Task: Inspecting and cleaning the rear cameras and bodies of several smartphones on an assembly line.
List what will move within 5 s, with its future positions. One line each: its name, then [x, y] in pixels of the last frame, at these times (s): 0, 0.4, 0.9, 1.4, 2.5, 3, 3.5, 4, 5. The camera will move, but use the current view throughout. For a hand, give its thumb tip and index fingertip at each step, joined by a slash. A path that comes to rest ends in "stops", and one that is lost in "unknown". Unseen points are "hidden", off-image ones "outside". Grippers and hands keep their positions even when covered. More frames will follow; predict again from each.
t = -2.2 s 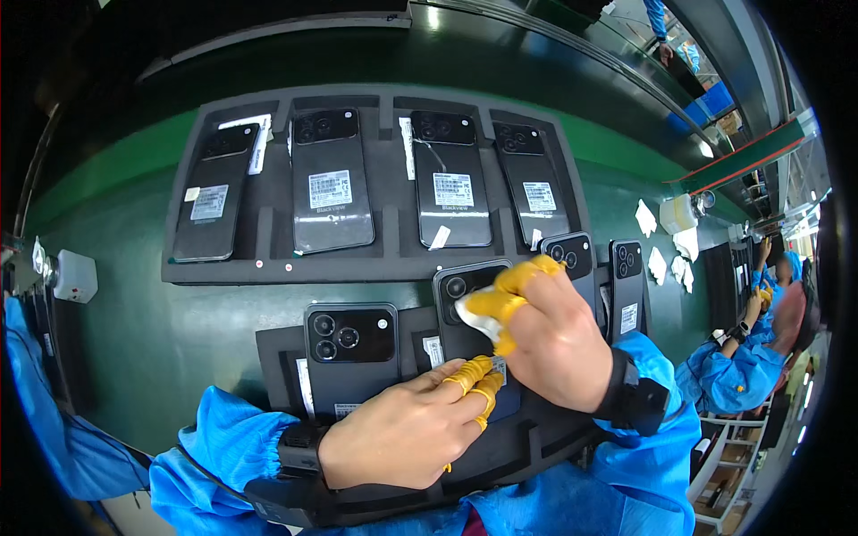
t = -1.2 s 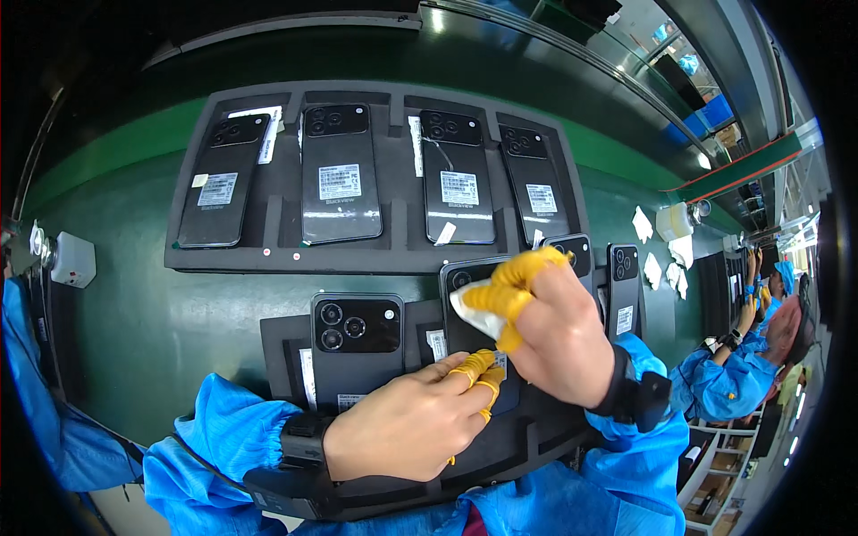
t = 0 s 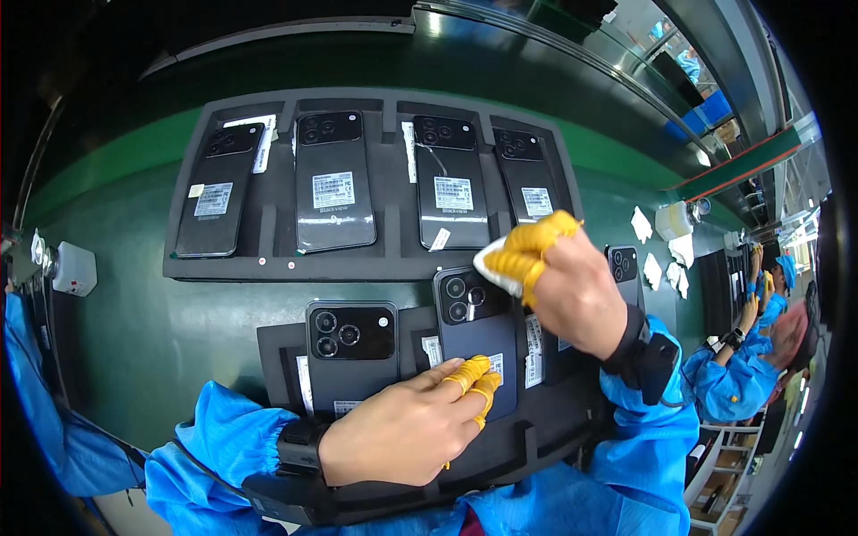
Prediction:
small folded white wipe: [493, 265] [502, 255] [474, 256] [470, 302] [521, 275] [486, 279] [473, 305] [476, 284] [617, 308]
left hand: [448, 445]/[469, 412] [447, 442]/[469, 411] [447, 441]/[464, 413] [448, 443]/[466, 417] [445, 440]/[472, 408] [449, 441]/[482, 408] [445, 442]/[470, 410] [446, 444]/[466, 417] [429, 439]/[477, 406]
right hand: [517, 288]/[502, 258] [528, 282]/[509, 253] [504, 287]/[480, 262] [503, 330]/[474, 302] [552, 300]/[533, 275] [517, 308]/[493, 281] [500, 324]/[487, 311] [518, 309]/[485, 290] [594, 321]/[597, 290]

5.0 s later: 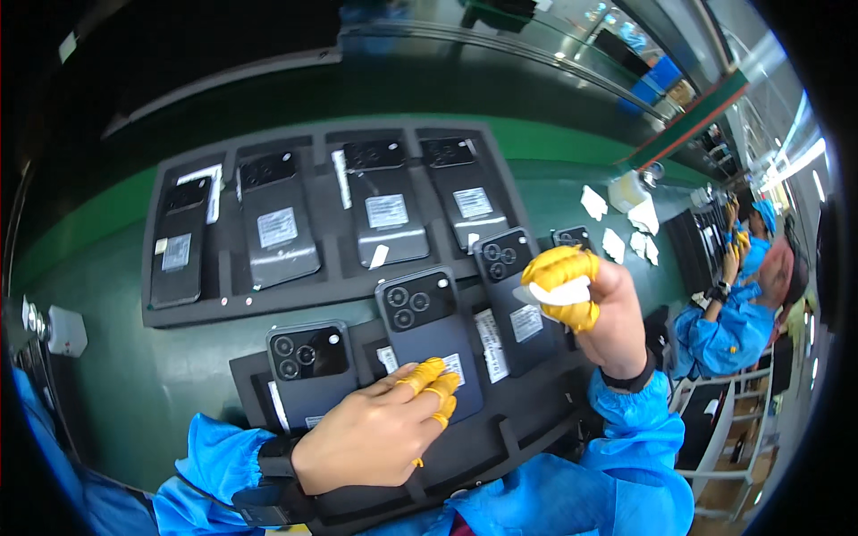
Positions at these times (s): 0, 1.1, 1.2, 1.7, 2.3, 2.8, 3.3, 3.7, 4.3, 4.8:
small folded white wipe: [560, 291] [616, 189] [653, 98] hidden hidden hidden hidden hidden hidden hidden
left hand: [409, 446]/[448, 408] [394, 420]/[425, 393] [399, 421]/[431, 394] [398, 420]/[436, 396] [377, 422]/[423, 398] [383, 425]/[420, 402] [383, 424]/[414, 400] [383, 425]/[416, 402] stops
right hand: [541, 308]/[538, 277] [620, 190]/[599, 162] [642, 100]/[627, 68] [689, 17]/outside [658, 243]/[658, 232] [631, 215]/[629, 210] [626, 216]/[625, 211] [630, 214]/[630, 212] [635, 208]/[628, 208] [642, 211]/[633, 210]

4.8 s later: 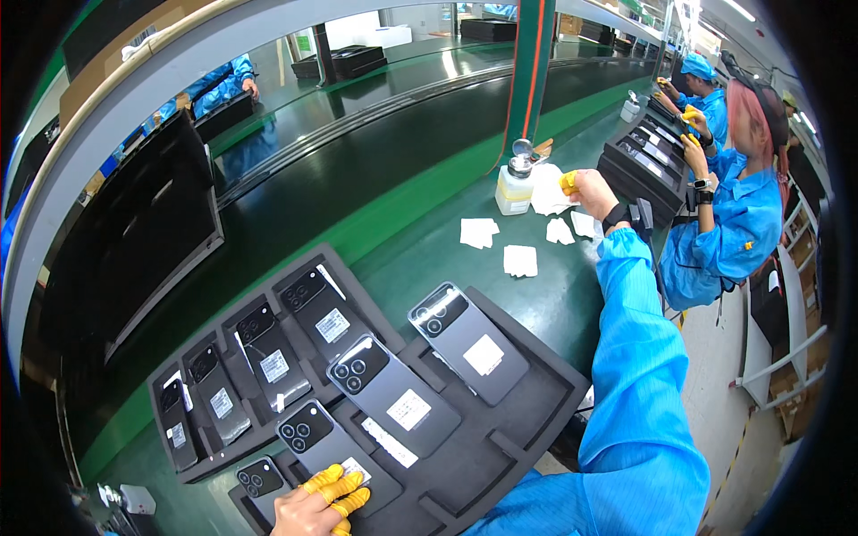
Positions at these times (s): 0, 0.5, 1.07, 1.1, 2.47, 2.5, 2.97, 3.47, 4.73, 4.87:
white cleaning cloth: [552, 192] [506, 362] [405, 535] outside [408, 517] [410, 516] [512, 446] [606, 334] [614, 342] [613, 340]
left hand: [342, 515]/[363, 494] [394, 495]/[391, 441] [421, 531]/[403, 497] [421, 534]/[402, 499] outside/[350, 513] [357, 535]/[351, 512] [450, 436]/[435, 424] [540, 301]/[530, 299] [584, 352]/[583, 332] [578, 353]/[578, 331]
right hand: [566, 179]/[557, 185] [523, 302]/[508, 303] [446, 529]/[396, 466] outside/[390, 468] [465, 482]/[451, 456] [468, 482]/[454, 454] [576, 405]/[570, 381] [633, 313]/[629, 296] [652, 324]/[650, 303] [651, 325]/[649, 304]

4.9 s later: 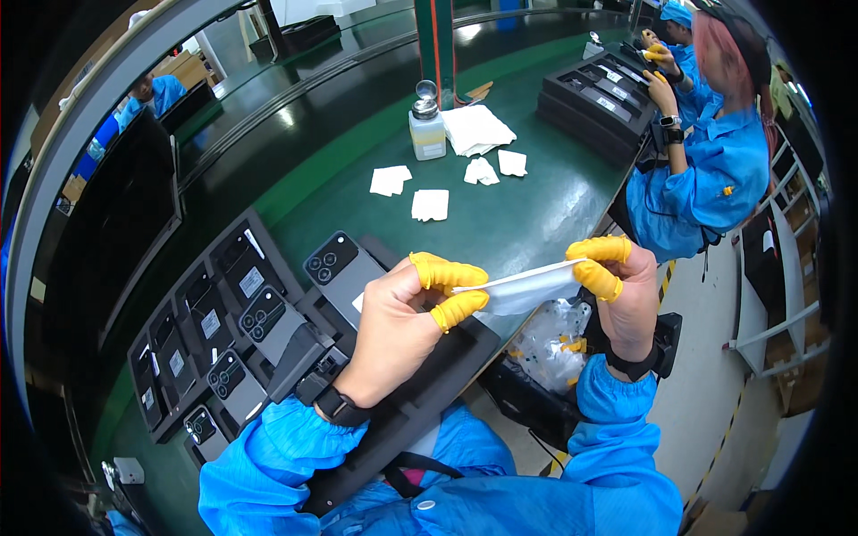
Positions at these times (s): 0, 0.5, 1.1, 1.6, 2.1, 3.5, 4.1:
white cleaning cloth: [523, 289] [520, 289] [516, 279] [513, 280] [500, 283] [502, 278] [500, 274]
left hand: [477, 303]/[476, 278] [475, 308]/[471, 277] [470, 289]/[472, 266] [456, 269]/[457, 254] [454, 261]/[452, 253] [447, 287]/[468, 287] [434, 252]/[466, 248]
right hand: [577, 272]/[575, 247] [568, 272]/[566, 247] [569, 262]/[566, 240] [566, 265]/[569, 242] [547, 257]/[543, 243] [545, 295]/[531, 282] [557, 325]/[535, 310]

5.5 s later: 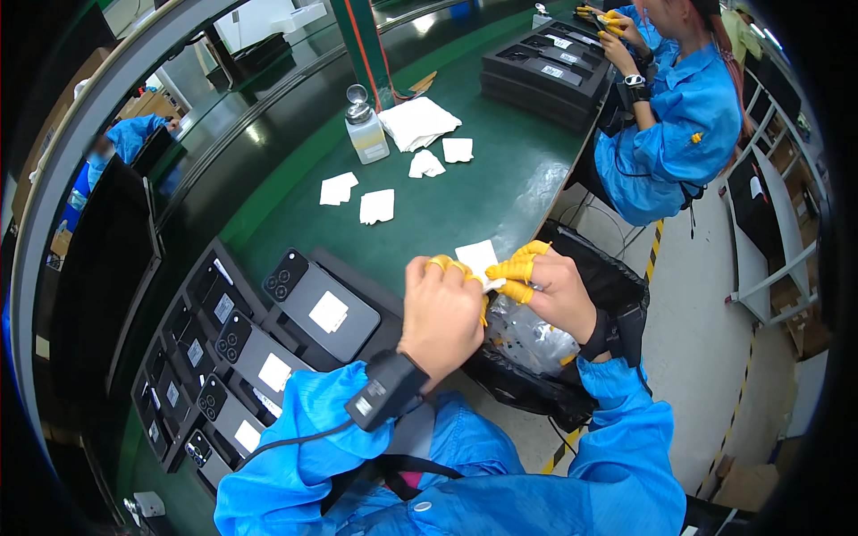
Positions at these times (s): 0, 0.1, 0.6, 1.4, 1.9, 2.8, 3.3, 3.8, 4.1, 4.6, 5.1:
white cleaning cloth: [479, 261] [480, 260] [479, 260] [481, 259] [479, 294] [348, 399] [271, 443] [269, 434] [291, 352] [377, 95] [384, 106]
left hand: [477, 308]/[469, 288] [474, 294]/[464, 277] [463, 268]/[446, 266] [504, 320]/[481, 277] [483, 346]/[472, 313] [340, 412]/[324, 394] [270, 448]/[246, 429] [265, 449]/[232, 430] [253, 450]/[208, 401] [252, 432]/[218, 371] [363, 396]/[355, 346]
right hand: [502, 290]/[495, 271] [501, 279]/[495, 262] [488, 256]/[497, 241] [537, 246]/[504, 225] [516, 311]/[493, 297] [374, 400]/[355, 367] [294, 448]/[245, 384] [268, 457]/[253, 424] [293, 345]/[282, 323] [398, 101]/[392, 101] [408, 109]/[399, 107]

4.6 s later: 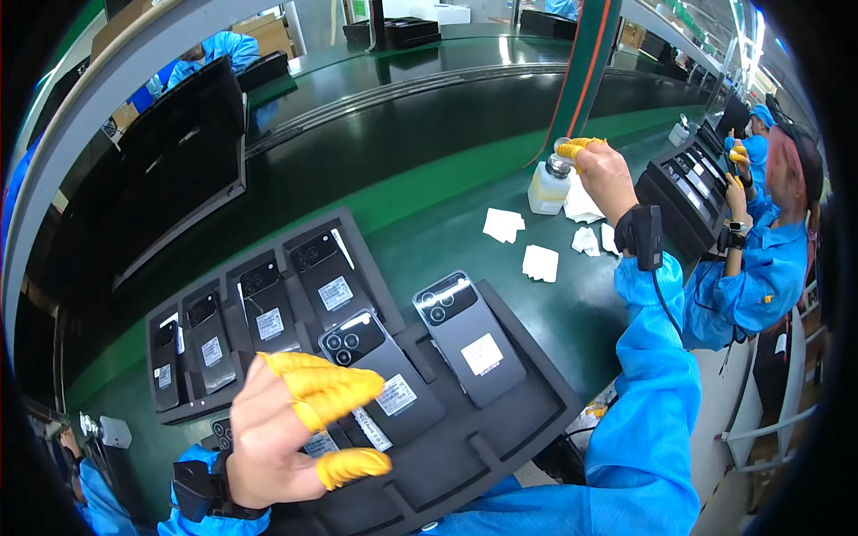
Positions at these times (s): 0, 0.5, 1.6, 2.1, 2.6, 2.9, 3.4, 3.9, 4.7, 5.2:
white cleaning cloth: [562, 147] [562, 160] [454, 307] [442, 313] [469, 302] [460, 279] [451, 301] [515, 266] [335, 341] [360, 333]
left hand: [394, 469]/[367, 389] [475, 437]/[491, 389] [483, 450]/[489, 415] [474, 453]/[492, 413] [478, 453]/[497, 412] [474, 453]/[495, 416] [476, 453]/[495, 415] [474, 452]/[496, 412] [412, 474]/[411, 442] [400, 483]/[419, 447]
right hand: [578, 164]/[573, 161] [583, 176]/[575, 169] [491, 333]/[458, 312] [486, 348]/[449, 328] [500, 325]/[472, 304] [496, 305]/[469, 285] [482, 309]/[464, 300] [554, 255]/[539, 245] [379, 365]/[341, 348] [405, 365]/[365, 346]

